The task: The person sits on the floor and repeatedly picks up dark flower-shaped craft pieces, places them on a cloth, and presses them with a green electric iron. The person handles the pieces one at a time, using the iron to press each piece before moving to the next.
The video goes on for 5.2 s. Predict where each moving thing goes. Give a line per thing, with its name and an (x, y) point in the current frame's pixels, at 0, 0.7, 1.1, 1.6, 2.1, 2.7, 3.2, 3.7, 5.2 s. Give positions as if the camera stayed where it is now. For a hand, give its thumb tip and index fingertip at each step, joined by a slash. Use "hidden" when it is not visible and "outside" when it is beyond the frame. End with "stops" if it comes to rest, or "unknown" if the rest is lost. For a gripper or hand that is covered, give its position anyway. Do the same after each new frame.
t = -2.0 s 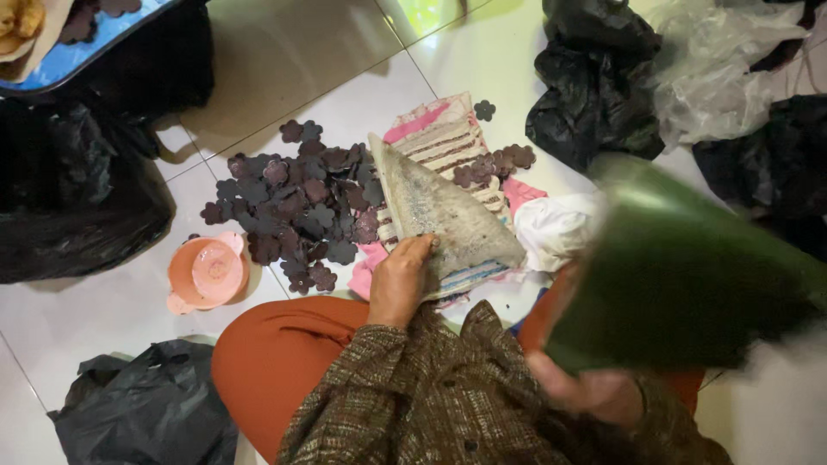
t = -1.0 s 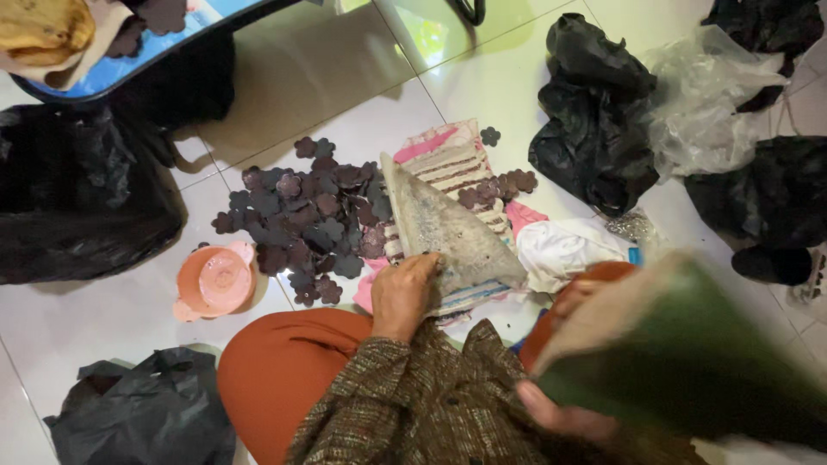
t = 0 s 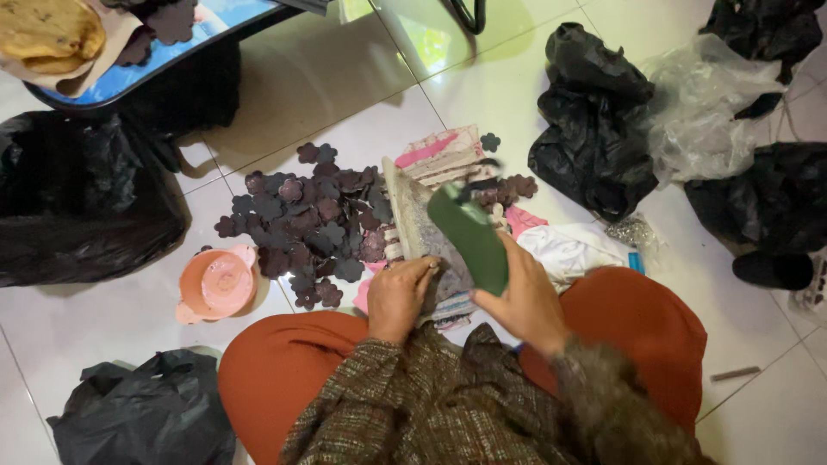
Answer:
green plastic shoe last: (470, 240) (472, 246) (472, 246) (472, 246) (472, 246) (472, 246) (460, 242) (457, 240) (472, 285)
thin metal punch rod: (432, 262) (424, 279) (280, 265) (291, 260) (292, 259) (360, 249) (391, 248) (394, 253) hidden
dark flower-shaped piece: (437, 267) (441, 276) (488, 240) hidden hidden hidden hidden hidden hidden
dark flower-shaped piece: hidden hidden hidden hidden (372, 251) (402, 257) (434, 264) stops
left hand: (433, 271)/(435, 264) (428, 281)/(424, 276) (282, 263)/(275, 250) (273, 261)/(278, 247) (276, 258)/(281, 247) (371, 249)/(367, 245) (402, 252)/(400, 248) (405, 257)/(403, 254) (429, 280)/(433, 267)
right hand: (470, 296)/(499, 232) (452, 282)/(454, 279) (502, 239)/(496, 239) (387, 254)/(385, 252) (384, 261)/(380, 250) (429, 264)/(421, 258) (468, 272)/(494, 230) (462, 276)/(487, 233) (477, 344)/(511, 273)

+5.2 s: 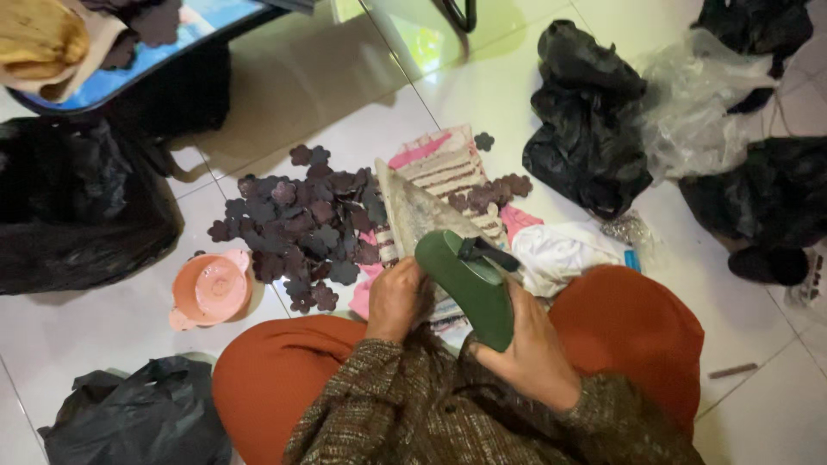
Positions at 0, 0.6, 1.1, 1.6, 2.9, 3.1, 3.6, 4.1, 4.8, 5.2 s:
green plastic shoe last: (468, 287) (475, 279) (475, 281) (457, 235) (477, 254) (477, 254) (477, 254) (477, 254) (465, 248) (457, 243)
thin metal punch rod: hidden hidden hidden (430, 264) (240, 275) (250, 269) (255, 271) (282, 254) (395, 249) (393, 252)
dark flower-shaped piece: (429, 266) (429, 266) (429, 266) (429, 266) (512, 215) (498, 202) (461, 167) stops
dark flower-shaped piece: hidden hidden hidden hidden hidden hidden hidden (417, 261) (437, 259) (437, 259)
left hand: (426, 282)/(430, 269) (429, 269)/(432, 261) (431, 271)/(430, 267) (431, 271)/(434, 261) (234, 276)/(233, 262) (241, 269)/(243, 257) (243, 271)/(248, 262) (273, 253)/(277, 243) (404, 252)/(410, 250) (400, 256)/(404, 253)
right hand: (475, 346)/(508, 274) (484, 340)/(511, 287) (483, 338)/(508, 276) (463, 286)/(491, 224) (521, 210)/(514, 214) (498, 201)/(510, 178) (377, 275)/(375, 269) (430, 258)/(428, 259) (477, 278)/(492, 232) (469, 291)/(489, 235)

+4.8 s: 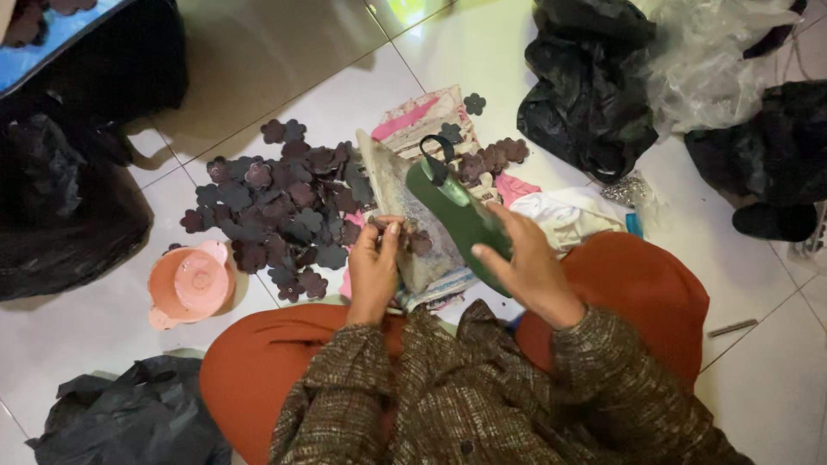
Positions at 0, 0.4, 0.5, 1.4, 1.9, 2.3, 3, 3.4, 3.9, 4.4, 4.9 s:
green plastic shoe last: (459, 220) (450, 214) (448, 213) (450, 210) (619, 293) (458, 261) (486, 269) (675, 270) (461, 218) (446, 218) (457, 224)
thin metal punch rod: (386, 223) (384, 226) (381, 226) (425, 237) (430, 233) (432, 233) (437, 232) (440, 232) (431, 235) (412, 251) (353, 255)
dark flower-shaped piece: (419, 242) (419, 242) (419, 242) (419, 242) (419, 242) (419, 242) (419, 242) (419, 242) (419, 242) (433, 253) (439, 258)
left hand: (395, 225)/(402, 223) (391, 230)/(396, 227) (391, 231)/(397, 227) (416, 249)/(425, 234) (419, 245)/(428, 232) (419, 249)/(421, 239) (430, 242)/(435, 227) (434, 242)/(438, 230) (428, 243)/(432, 227) (417, 256)/(416, 241) (370, 241)/(367, 241)
right hand: (472, 249)/(486, 200) (464, 262)/(483, 203) (463, 263)/(482, 203) (463, 271)/(493, 197) (513, 333)/(540, 264) (470, 318)/(502, 241) (496, 329)/(519, 254) (523, 337)/(549, 274) (465, 279)/(501, 208) (452, 256)/(458, 231) (450, 255)/(448, 255)

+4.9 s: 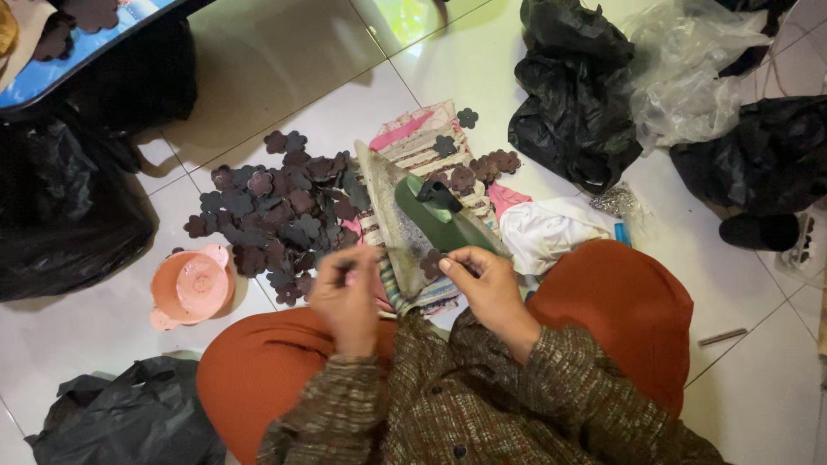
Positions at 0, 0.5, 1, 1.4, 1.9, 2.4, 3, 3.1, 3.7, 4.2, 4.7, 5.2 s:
thin metal punch rod: (351, 264) (219, 268) (232, 264) (241, 262) (258, 250) (266, 247) (273, 245) (275, 244) (363, 239) (360, 242) (366, 252) (352, 255)
dark flower-shaped piece: (433, 264) (480, 211) hidden hidden hidden hidden hidden hidden hidden hidden hidden hidden
dark flower-shaped piece: hidden hidden hidden hidden (393, 236) (362, 243) (360, 243) (369, 235) (380, 242) (381, 245) (380, 244) (407, 234)
left hand: (368, 249)/(365, 250) (200, 269)/(211, 266) (220, 261)/(231, 257) (224, 260)/(235, 260) (231, 253)/(242, 242) (240, 248)/(250, 237) (248, 247)/(259, 235) (253, 243)/(265, 231) (364, 242)/(370, 237) (366, 240)/(373, 240) (371, 245)/(376, 241) (347, 239)/(346, 237)
right hand: (446, 265)/(445, 265) (497, 214)/(491, 220) (357, 238)/(349, 225) (356, 232)/(351, 228) (395, 231)/(387, 220) (373, 241)/(365, 236) (376, 246)/(366, 247) (387, 237)/(376, 226) (395, 237)/(390, 228) (376, 257)/(380, 234) (383, 250)/(385, 240) (419, 231)/(415, 230)

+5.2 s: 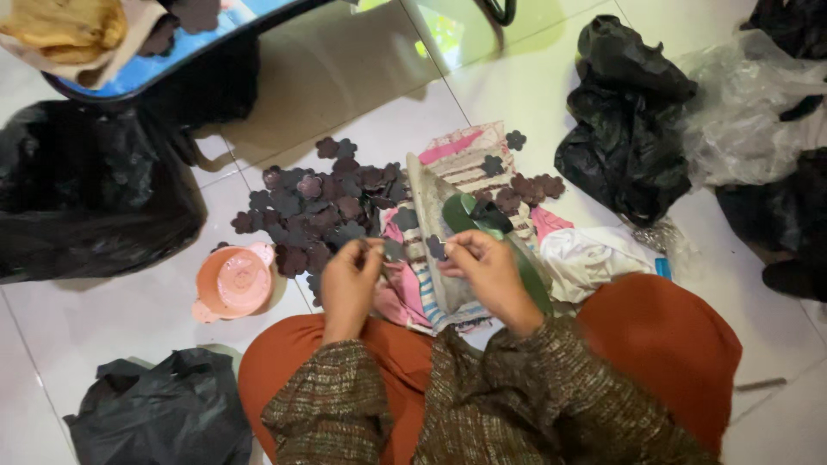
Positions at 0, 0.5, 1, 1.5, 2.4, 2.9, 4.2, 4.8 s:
green plastic shoe last: (496, 243) (496, 243) (480, 250) (482, 259) (466, 240) (462, 240) (471, 242) (758, 371)
thin metal punch rod: (379, 262) (362, 245) (403, 246) (366, 245) (416, 248) (416, 248) (449, 266) (456, 257)
dark flower-shaped piece: (435, 247) (450, 267) (461, 265) stops
left hand: (376, 246)/(374, 244) (356, 233)/(361, 227) (416, 249)/(418, 239) (370, 239)/(371, 231) (423, 254)/(425, 245) (424, 255)/(428, 247) (450, 271)/(452, 260) (453, 267)/(455, 255)
right hand: (448, 244)/(444, 243) (464, 299)/(455, 277) (496, 285)/(511, 241) (440, 287)/(427, 256) (466, 286)/(502, 222) (462, 288)/(499, 228) (485, 302)/(513, 236) (606, 371)/(672, 287)

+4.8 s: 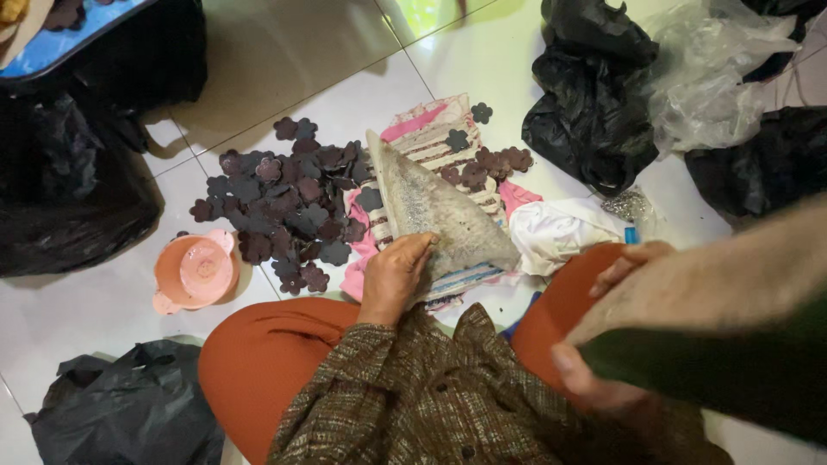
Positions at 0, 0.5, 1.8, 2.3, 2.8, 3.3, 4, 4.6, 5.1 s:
green plastic shoe last: (717, 336) (459, 268) (457, 263) (453, 207) (462, 206) stops
thin metal punch rod: (433, 238) hidden hidden (427, 245) (416, 258) (316, 238) (298, 240) (311, 238) (331, 232)
dark flower-shaped piece: (426, 245) (426, 245) (426, 245) (426, 245) (442, 248) (442, 255) hidden hidden hidden
left hand: (430, 248)/(432, 236) (421, 256)/(422, 247) (432, 249)/(433, 240) (425, 251)/(432, 236) (422, 262)/(424, 248) (328, 236)/(324, 228) (295, 236)/(292, 224) (305, 235)/(304, 222) (332, 229)/(329, 216)
right hand: (572, 343)/(637, 257) (469, 331)/(501, 251) (470, 326)/(502, 245) (460, 261)/(493, 197) (445, 257)/(450, 251) (452, 259)/(450, 257) (371, 231)/(370, 218) (382, 203)/(374, 193) (423, 244)/(416, 241)

